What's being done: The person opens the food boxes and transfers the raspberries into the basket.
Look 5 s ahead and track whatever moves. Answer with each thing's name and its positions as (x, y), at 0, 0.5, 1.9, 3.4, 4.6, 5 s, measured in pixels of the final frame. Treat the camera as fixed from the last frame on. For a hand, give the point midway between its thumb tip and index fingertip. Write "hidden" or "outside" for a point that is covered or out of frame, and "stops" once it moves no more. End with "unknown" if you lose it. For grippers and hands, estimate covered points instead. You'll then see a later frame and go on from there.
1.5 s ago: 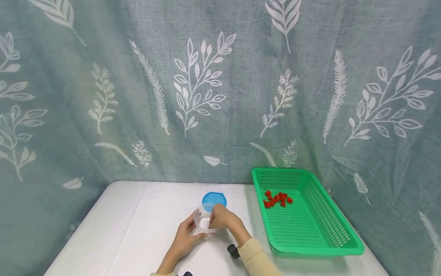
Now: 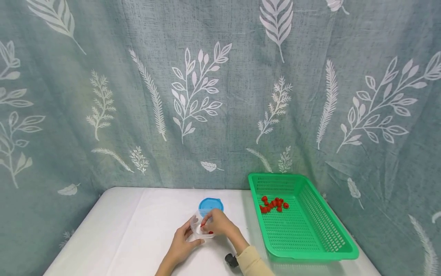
red raspberry: (203, 226) (203, 217) (258, 169) hidden hidden hidden
right hand: (209, 225) (208, 215) (260, 170) (269, 175) (213, 223) (216, 227)

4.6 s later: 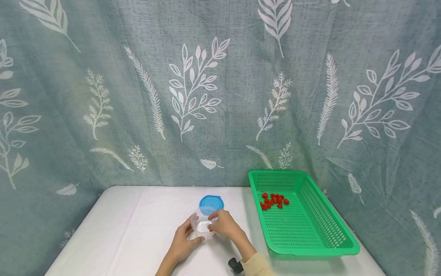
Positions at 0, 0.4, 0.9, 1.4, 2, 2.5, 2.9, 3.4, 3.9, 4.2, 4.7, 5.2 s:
red raspberry: (211, 230) (210, 229) (208, 228) (207, 227) (203, 220) (205, 211) (206, 205) (213, 192) (245, 171) (263, 170) (282, 179) (289, 188)
right hand: (214, 221) (217, 224) (217, 226) (214, 225) (208, 219) (209, 209) (210, 203) (217, 191) (248, 171) (266, 170) (284, 177) (292, 187)

